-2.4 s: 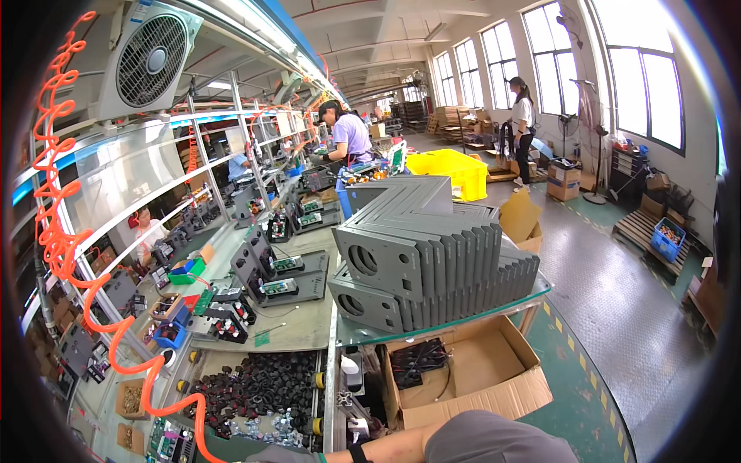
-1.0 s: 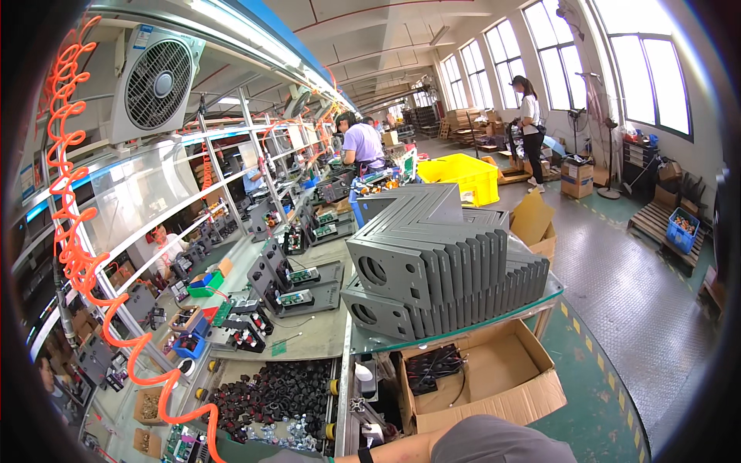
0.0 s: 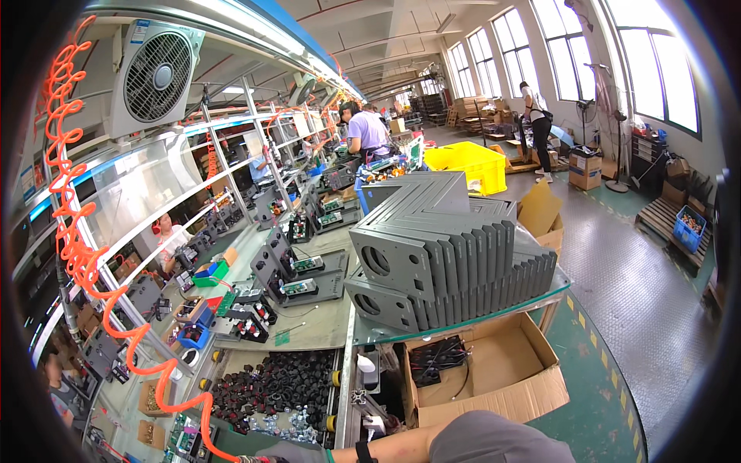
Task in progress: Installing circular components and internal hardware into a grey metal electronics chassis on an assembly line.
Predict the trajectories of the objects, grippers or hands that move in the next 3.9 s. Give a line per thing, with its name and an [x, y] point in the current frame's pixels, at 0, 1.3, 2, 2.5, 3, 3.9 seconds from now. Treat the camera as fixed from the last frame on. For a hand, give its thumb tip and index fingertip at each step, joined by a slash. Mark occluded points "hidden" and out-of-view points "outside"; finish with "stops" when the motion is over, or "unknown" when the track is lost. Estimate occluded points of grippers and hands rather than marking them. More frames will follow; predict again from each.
red pneumatic screwdriver: [257, 460] [258, 456] outside outside outside outside

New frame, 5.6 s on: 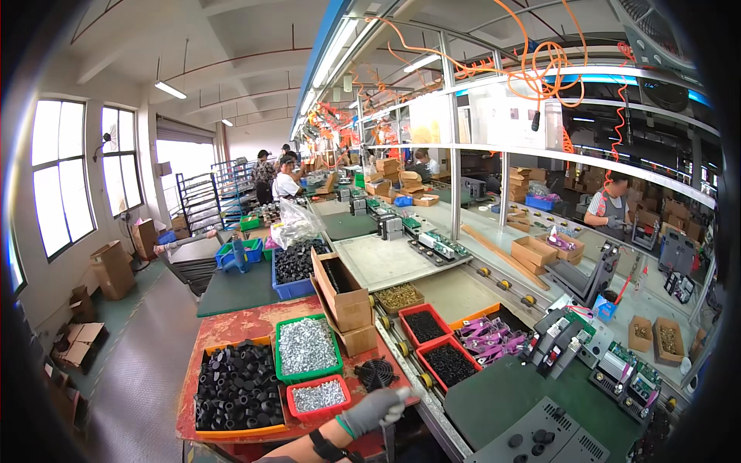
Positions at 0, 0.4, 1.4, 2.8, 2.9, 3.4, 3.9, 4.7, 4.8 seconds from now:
left hand: [406, 390]/[419, 394] outside [528, 452]/[531, 459] outside outside outside outside [552, 458]/outside [550, 461]/outside

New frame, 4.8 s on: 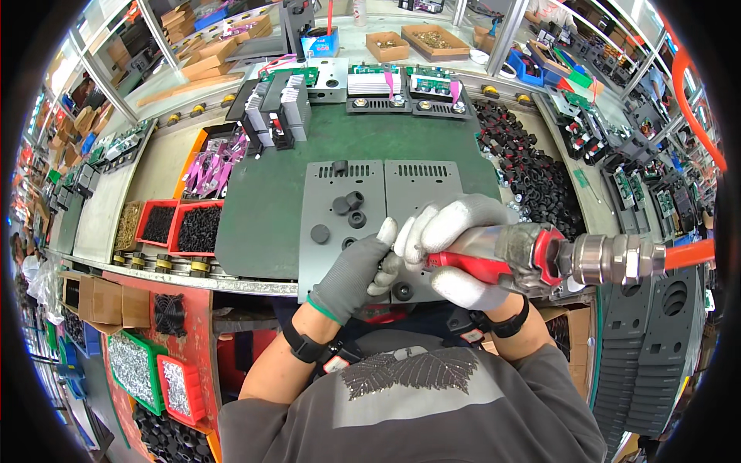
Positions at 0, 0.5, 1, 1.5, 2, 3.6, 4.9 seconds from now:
red pneumatic screwdriver: [504, 256] [498, 260] [456, 281] [418, 284] [395, 265] [490, 219] [398, 239]
black round rubber foot: [350, 243] [352, 228] [368, 293] [359, 298] hidden [378, 292] [378, 292]
black round rubber foot: [320, 234] [320, 234] [320, 234] [320, 234] [320, 234] [320, 234] [299, 261]
left hand: [388, 226]/[394, 253] [365, 229]/[340, 224] [367, 304]/[358, 284] [380, 303]/[365, 292] [375, 302]/[361, 291] [364, 234]/[382, 246] [306, 266]/[294, 244]
right hand: [429, 278]/[430, 248] [431, 279]/[433, 265] [401, 313]/[386, 290] [374, 310]/[359, 297] [366, 303]/[361, 288] [425, 249]/[426, 214] [330, 279]/[325, 260]

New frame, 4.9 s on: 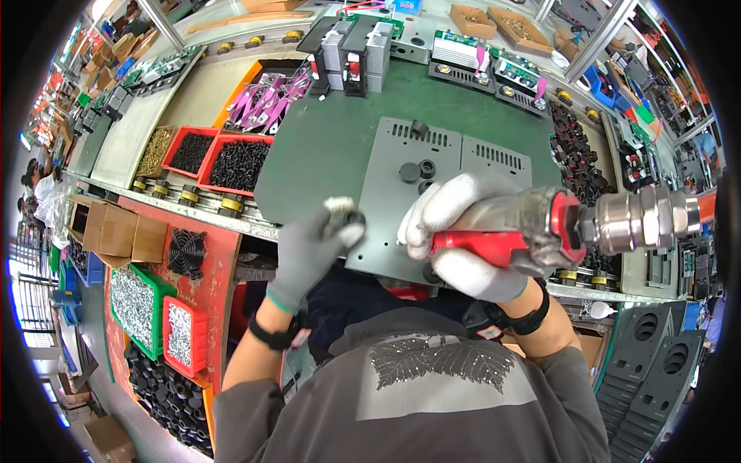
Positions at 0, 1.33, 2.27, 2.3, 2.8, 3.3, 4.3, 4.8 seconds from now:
red pneumatic screwdriver: [515, 231] [378, 213] [571, 197] [583, 201] [641, 225] [639, 220] [626, 184] [606, 152]
black round rubber foot: [354, 220] [352, 263] hidden hidden hidden hidden [367, 256] [367, 256]
black round rubber foot: [426, 188] [426, 188] [426, 188] [426, 188] [426, 188] [426, 188] [440, 186] [529, 165]
handful of small screws: hidden hidden [416, 230] [428, 227] [486, 224] hidden hidden hidden
left hand: [361, 227]/[351, 201] [373, 276]/[354, 257] [422, 203]/[427, 226] [447, 205]/[445, 229] [496, 197]/[510, 214] [494, 191]/[502, 204] [431, 177]/[411, 168] [519, 177]/[508, 164]
right hand: [422, 257]/[428, 236] [339, 258]/[330, 238] [483, 219]/[490, 182] [500, 221]/[509, 180] [601, 227]/[605, 196] [600, 218]/[607, 188] [589, 172]/[602, 155] [570, 145]/[581, 130]

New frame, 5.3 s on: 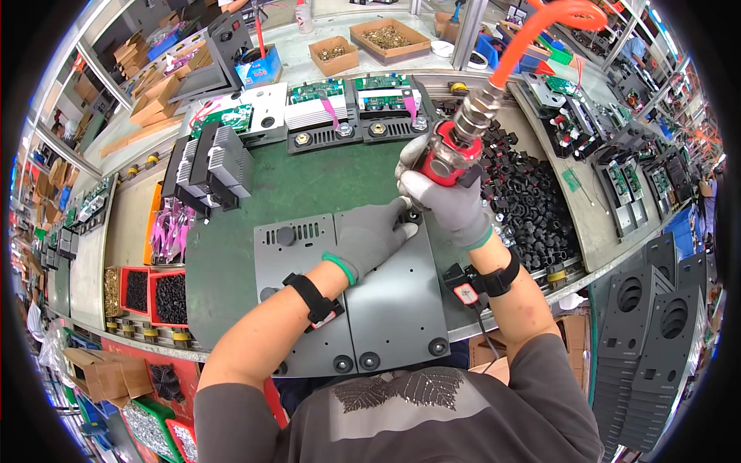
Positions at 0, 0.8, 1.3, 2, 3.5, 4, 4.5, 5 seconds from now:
red pneumatic screwdriver: [447, 160] [453, 196] [491, 256] [444, 288] [360, 170] [316, 168] [356, 222] [436, 245]
black round rubber foot: [286, 235] hidden hidden hidden [339, 226] hidden hidden hidden
left hand: [410, 229]/[401, 215] [365, 204]/[371, 220] [338, 241]/[344, 250] [312, 246]/[307, 247] [348, 240]/[342, 225] [339, 240]/[322, 222] [308, 236]/[323, 243] [302, 250]/[310, 245]
right hand: [404, 178]/[409, 163] [407, 238]/[412, 220] [417, 306]/[439, 277] [386, 340]/[386, 322] [321, 199]/[318, 178] [300, 201]/[303, 185] [293, 274]/[291, 246] [337, 301]/[349, 252]

